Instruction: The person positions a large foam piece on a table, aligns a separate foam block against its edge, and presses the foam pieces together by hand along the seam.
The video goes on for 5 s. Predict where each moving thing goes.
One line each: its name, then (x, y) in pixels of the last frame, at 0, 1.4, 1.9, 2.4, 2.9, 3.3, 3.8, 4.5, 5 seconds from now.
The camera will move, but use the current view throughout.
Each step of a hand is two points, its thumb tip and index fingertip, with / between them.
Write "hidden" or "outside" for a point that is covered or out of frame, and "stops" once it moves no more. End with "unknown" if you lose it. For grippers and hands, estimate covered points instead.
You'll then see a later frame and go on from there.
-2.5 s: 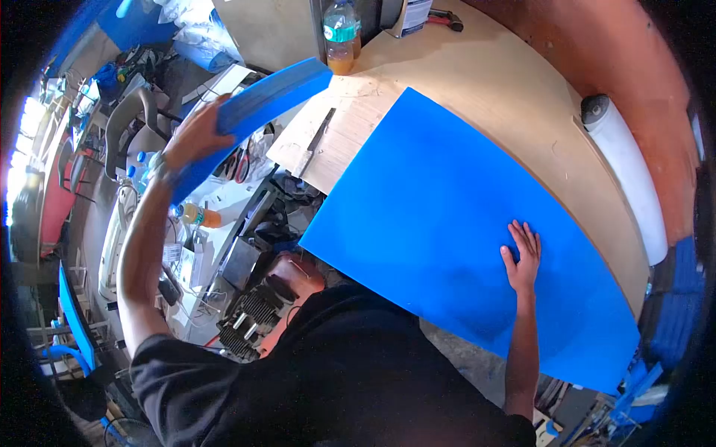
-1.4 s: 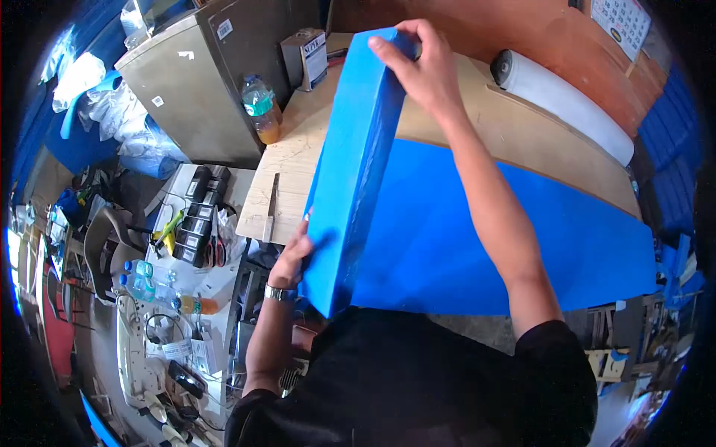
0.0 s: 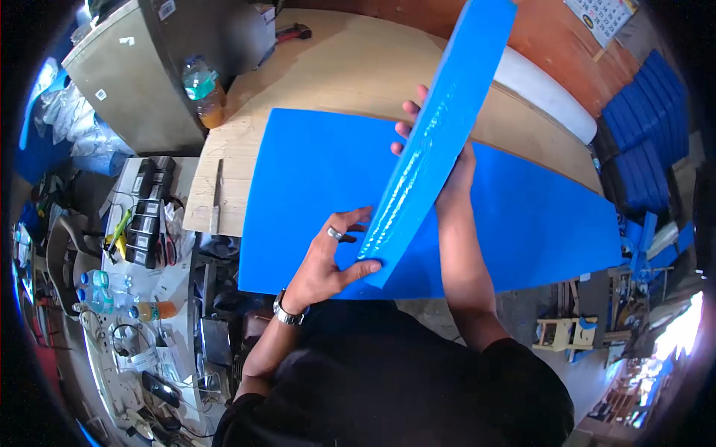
long narrow blue foam block: (439, 140) (552, 289) (589, 328) (566, 371) (588, 349) (627, 274) (621, 234) stops
left hand: (382, 271)/(369, 213) (494, 193)/(487, 178) (627, 284)/(629, 271) (591, 268)/(602, 257) (611, 262)/(619, 258) (623, 271)/(628, 262) (619, 206)/(619, 201) (613, 200)/(609, 200) (614, 202)/(611, 200)
right hand: (471, 118)/(421, 97) (587, 319)/(583, 284) (589, 348)/(584, 335) (572, 371)/(563, 371) (593, 348)/(587, 352) (630, 278)/(626, 277) (623, 236)/(620, 234) stops

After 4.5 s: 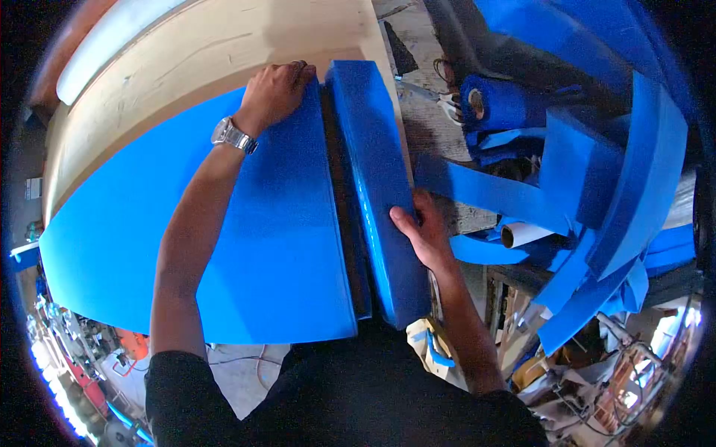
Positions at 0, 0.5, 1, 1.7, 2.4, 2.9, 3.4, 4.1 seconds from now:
long narrow blue foam block: (380, 190) (375, 192) (375, 191) (375, 186) (375, 186) (374, 200) (373, 215) (369, 215)

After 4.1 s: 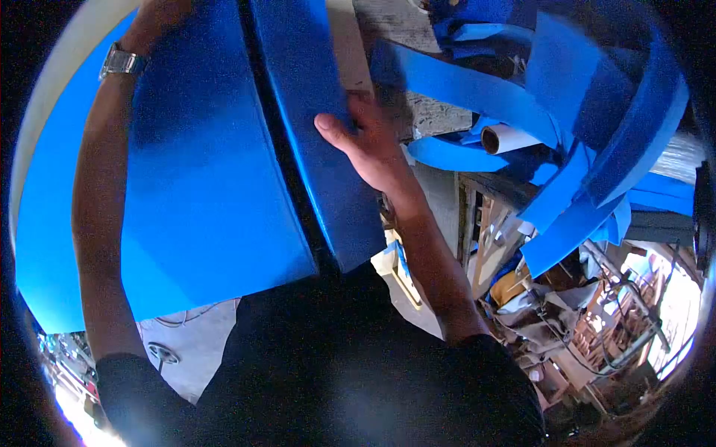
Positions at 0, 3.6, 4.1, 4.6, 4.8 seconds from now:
long narrow blue foam block: (313, 117) hidden (334, 195) (329, 200) (331, 200)

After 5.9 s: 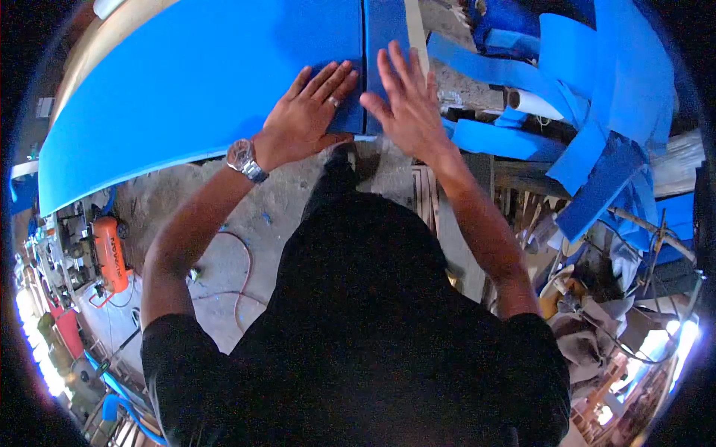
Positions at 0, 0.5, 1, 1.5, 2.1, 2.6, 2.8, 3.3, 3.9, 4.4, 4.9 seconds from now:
long narrow blue foam block: (386, 45) (390, 61) (388, 61) (387, 51) (387, 35) (393, 38) (392, 42) (389, 42) (388, 39) (388, 41) (388, 46)
left hand: (348, 133)/(355, 76) (343, 132)/(354, 77) (347, 134)/(356, 77) (360, 130)/(360, 72) (351, 71)/(360, 38) (357, 49)/(364, 43) (355, 50)/(362, 45) (349, 53)/(353, 49) stops
right hand: (355, 111)/(379, 55) (351, 145)/(379, 71) (352, 142)/(372, 70) (357, 138)/(370, 69) (357, 64)/(383, 29) (386, 56)/(384, 60) (385, 55)/(382, 58) (386, 58)/(380, 56) (387, 58)/(381, 52) (386, 58)/(375, 57) (387, 62)/(376, 59)

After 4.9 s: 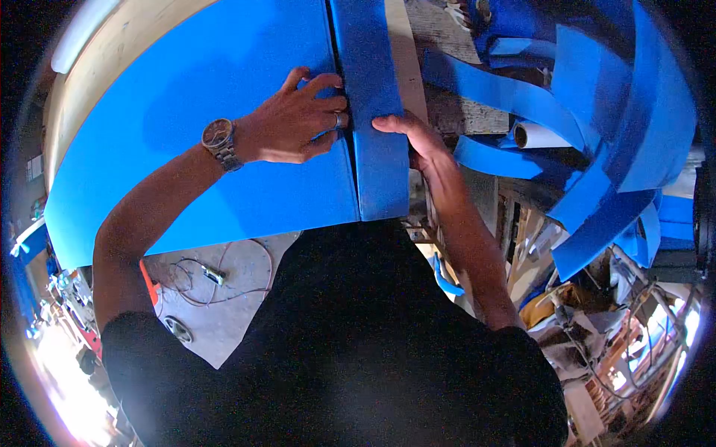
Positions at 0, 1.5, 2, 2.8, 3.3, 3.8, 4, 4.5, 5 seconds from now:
left hand: (331, 129)/(337, 120) (328, 135)/(332, 128) (340, 171)/(350, 131) (335, 175)/(335, 122) (336, 186)/(333, 137) unknown
right hand: (375, 126)/(363, 114) (369, 128)/(367, 110) (344, 154)/(363, 101) (336, 175)/(354, 115) unknown

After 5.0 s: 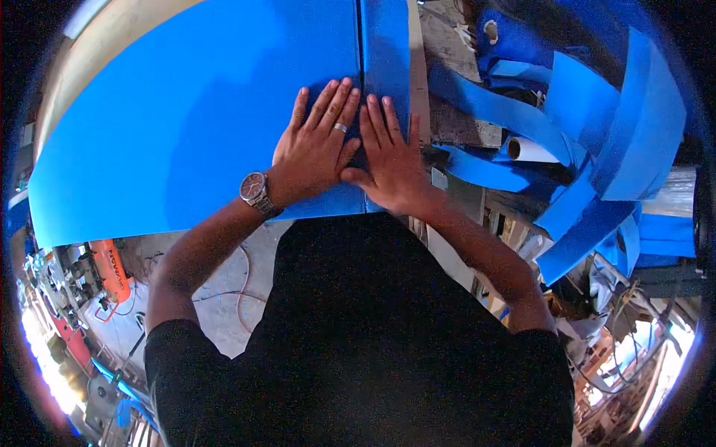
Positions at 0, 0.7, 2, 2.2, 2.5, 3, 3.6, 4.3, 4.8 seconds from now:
long narrow blue foam block: (388, 89) (388, 83) (391, 75) (391, 73) (386, 73) (387, 81) (385, 76) hidden hidden
right hand: (345, 168)/(367, 108) (339, 117)/(364, 64) (352, 36)/(371, 3) (342, 41)/(365, 4) (337, 46)/(358, 7) (351, 63)/(369, 23) (345, 27)/outside unknown

